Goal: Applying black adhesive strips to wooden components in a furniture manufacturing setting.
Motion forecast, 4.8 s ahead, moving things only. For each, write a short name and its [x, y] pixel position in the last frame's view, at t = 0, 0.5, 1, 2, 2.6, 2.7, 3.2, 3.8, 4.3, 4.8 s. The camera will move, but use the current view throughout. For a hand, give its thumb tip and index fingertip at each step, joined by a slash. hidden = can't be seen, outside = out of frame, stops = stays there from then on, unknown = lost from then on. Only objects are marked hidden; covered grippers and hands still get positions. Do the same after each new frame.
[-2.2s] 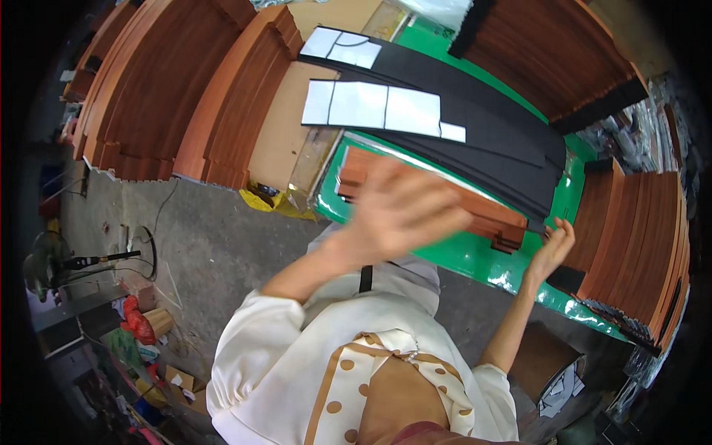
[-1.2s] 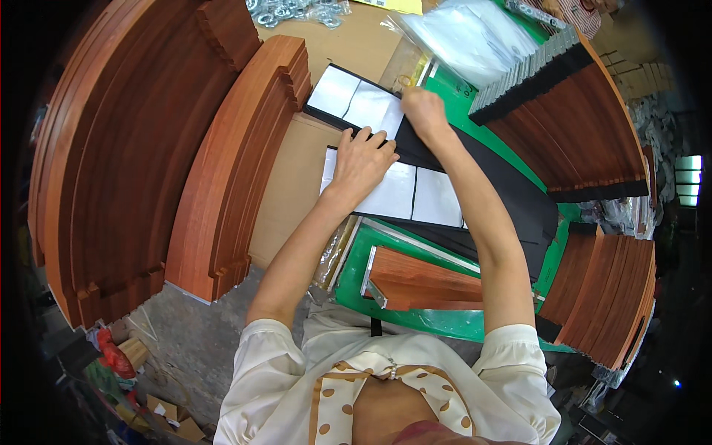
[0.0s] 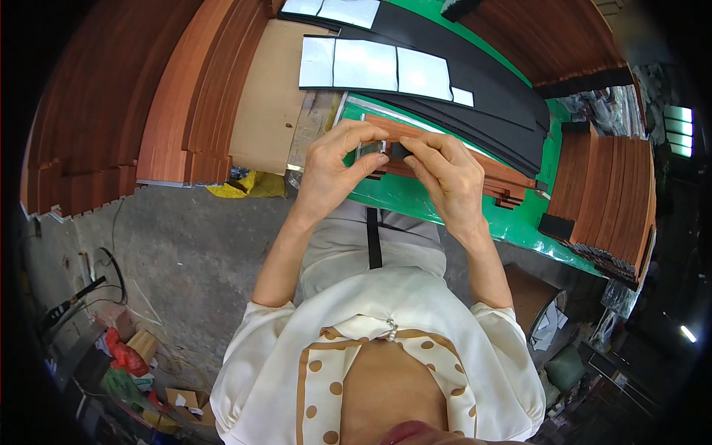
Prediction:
reddish wooden board: [487, 180] [487, 180] [487, 180] [465, 168] [446, 155] [450, 153] [440, 144] stops
reddish wooden board: [180, 83] [180, 83] [180, 83] [180, 83] [180, 83] [180, 83] [199, 60] [458, 171] [453, 158] [448, 168]
small black adhesive strip: [398, 150] [397, 148] [398, 147] [376, 153] hidden hidden hidden hidden hidden hidden
left hand: [383, 162]/[381, 136] [383, 161]/[380, 139] [383, 158]/[385, 138] [368, 166]/[366, 130] [351, 155]/[349, 130] [347, 155]/[347, 125] [203, 102]/[167, 78] [429, 166]/[419, 150] [384, 119]/[389, 92] [406, 103]/[419, 93]
right hand: [409, 163]/[408, 141] [405, 162]/[405, 139] [411, 163]/[412, 136] [547, 168]/[549, 162] [526, 182]/[527, 171] [530, 184]/[532, 174] [529, 157]/[525, 148] [489, 178]/[493, 163] [481, 173]/[488, 149] [470, 92]/[467, 86]

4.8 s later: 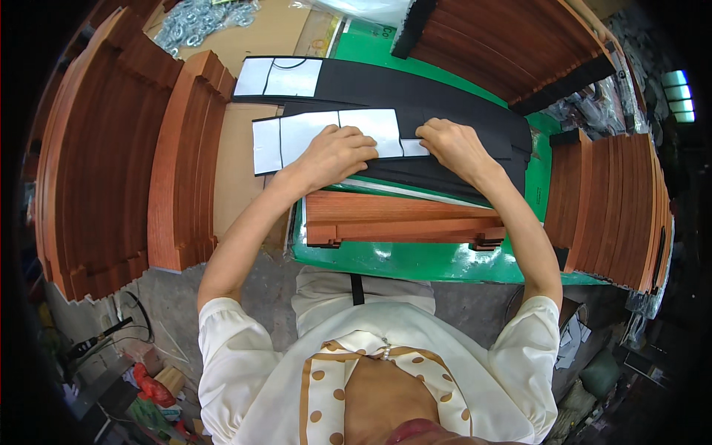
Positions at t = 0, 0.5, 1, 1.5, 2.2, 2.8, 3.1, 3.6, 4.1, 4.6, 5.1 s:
small black adhesive strip: hidden hidden hidden [333, 90] [358, 84] [372, 223] [366, 238] [366, 268] [353, 302] [344, 298] [351, 234]
left hand: [362, 166]/[373, 152] [317, 121]/[304, 99] [318, 121]/[305, 101] [318, 120]/[307, 101] [309, 112]/[302, 92] [351, 232]/[347, 219] [344, 244]/[344, 240] [349, 272]/[349, 269] [340, 300]/[340, 305] [340, 299]/[334, 290] [319, 237]/[311, 211]
right hand: [427, 139]/[423, 134] [341, 100]/[318, 95] [348, 105]/[323, 93] [347, 103]/[327, 85] [369, 88]/[368, 83] [391, 231]/[381, 225] [384, 241]/[378, 238] [383, 263]/[377, 261] [401, 276]/[377, 264] [360, 302]/[350, 294] [354, 249]/[354, 229]

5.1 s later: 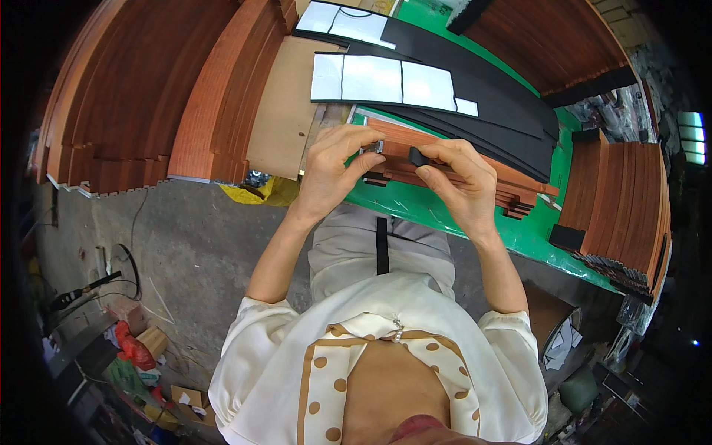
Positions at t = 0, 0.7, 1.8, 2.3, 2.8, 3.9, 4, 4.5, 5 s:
small black adhesive strip: [418, 157] [396, 152] stops
left hand: [377, 162]/[375, 133] [386, 167]/[381, 144] stops
right hand: [417, 174]/[423, 152] [407, 165]/[406, 145] [406, 166]/[404, 146] [406, 168]/[404, 146] [405, 166]/[403, 145] [410, 174]/[402, 157] [413, 175]/[406, 155] [474, 102]/[473, 98] [462, 103]/[464, 101]

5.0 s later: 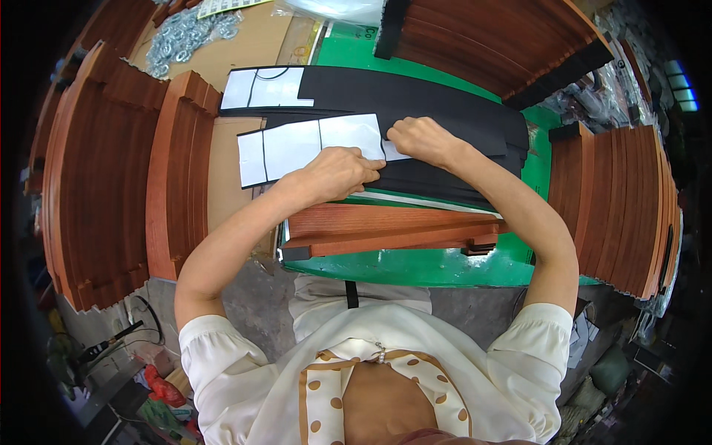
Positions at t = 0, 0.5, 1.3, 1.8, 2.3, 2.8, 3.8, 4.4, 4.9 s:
small black adhesive strip: hidden [427, 157] [479, 274] [458, 273] [436, 271] [443, 271] [546, 223] hidden [563, 219]
left hand: [357, 191]/[374, 178] [416, 163]/[402, 152] [455, 287]/[472, 268] [444, 279]/[449, 264] [424, 275]/[431, 261] [426, 279]/[441, 256] [424, 242]/[441, 225] stops
right hand: [400, 141]/[402, 138] [440, 158]/[443, 158] [482, 280]/[494, 272] [464, 279]/[474, 273] [446, 277]/[449, 271] [459, 274]/[461, 270] [543, 229]/[544, 215] [68, 211]/[85, 147] [550, 224]/[550, 207]

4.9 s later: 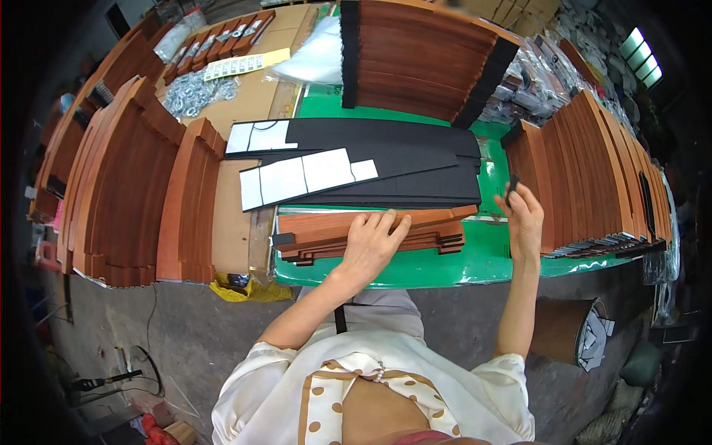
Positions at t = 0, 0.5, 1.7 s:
small black adhesive strip: [512, 189] [488, 218] [457, 213]
left hand: [392, 236]/[404, 217] [390, 239]/[402, 222] [444, 224]/[441, 211]
right hand: [500, 196]/[498, 185] [490, 223]/[485, 216] [465, 220]/[464, 207]

